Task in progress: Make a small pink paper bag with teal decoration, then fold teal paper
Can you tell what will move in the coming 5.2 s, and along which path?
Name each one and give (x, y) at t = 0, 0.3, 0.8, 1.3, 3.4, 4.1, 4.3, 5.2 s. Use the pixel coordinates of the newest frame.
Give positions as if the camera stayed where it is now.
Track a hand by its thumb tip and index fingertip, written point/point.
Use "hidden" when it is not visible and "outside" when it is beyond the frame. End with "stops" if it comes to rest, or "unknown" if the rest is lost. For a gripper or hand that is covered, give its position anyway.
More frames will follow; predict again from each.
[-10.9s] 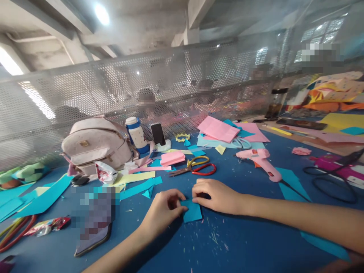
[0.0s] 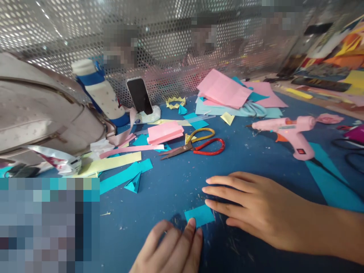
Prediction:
small teal paper square: (200, 216) (200, 221) (198, 217) (196, 224) (200, 225) (200, 225) (196, 218) (193, 212)
left hand: (198, 255)/(204, 233) (193, 231)/(193, 220) (198, 227)/(196, 216) (188, 212)/(187, 216) (180, 245)/(194, 246) (194, 229)/(193, 218) (188, 224)/(188, 214) (182, 204)/(180, 207)
right hand: (222, 217)/(208, 207) (203, 241)/(201, 209) (204, 221)/(204, 205) (208, 222)/(218, 228) (220, 227)/(212, 221) (200, 215)/(202, 212) (199, 205)/(204, 210) (203, 222)/(212, 226)

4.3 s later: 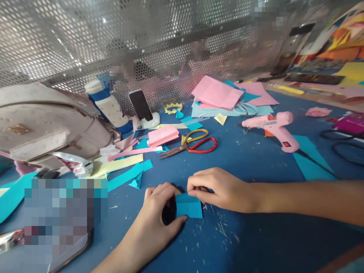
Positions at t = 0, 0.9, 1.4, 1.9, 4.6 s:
left hand: (182, 213)/(182, 204) (175, 194)/(174, 197) (178, 200)/(175, 202) (180, 203)/(179, 205) unknown
right hand: (190, 194)/(195, 199) (193, 208)/(202, 212) (191, 193)/(205, 197) (189, 195)/(211, 201) (189, 225)/(177, 218)

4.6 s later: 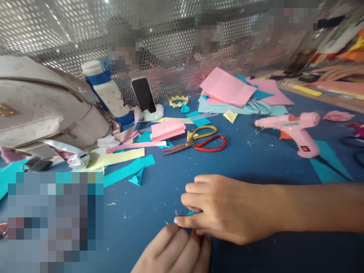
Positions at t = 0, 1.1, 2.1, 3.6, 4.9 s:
small teal paper square: (192, 214) (195, 219) (194, 220) (196, 203) (193, 197)
right hand: (198, 233)/(183, 222) (200, 208)/(201, 207) (223, 218)/(231, 221) (203, 198)/(213, 199) (199, 197)/(208, 198)

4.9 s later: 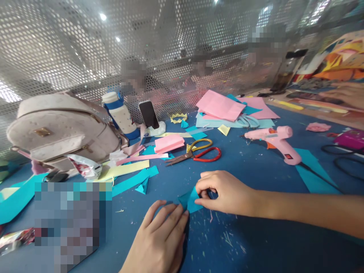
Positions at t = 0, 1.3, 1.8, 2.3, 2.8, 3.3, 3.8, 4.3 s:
small teal paper square: (191, 201) (190, 203) (189, 201) (184, 201) (184, 206) (185, 204) stops
left hand: (178, 225)/(194, 214) (197, 241)/(191, 213) (194, 236)/(191, 211) (195, 238)/(191, 213) (191, 236)/(193, 220) (187, 231)/(193, 214) (181, 225)/(192, 214) (178, 225)/(189, 215)
right hand: (197, 202)/(204, 203) (195, 200)/(206, 200) (194, 207)/(201, 200) (193, 209)/(194, 204) (193, 206)/(189, 205) (193, 204)/(186, 200) (192, 203)/(182, 202) (194, 202)/(191, 204)

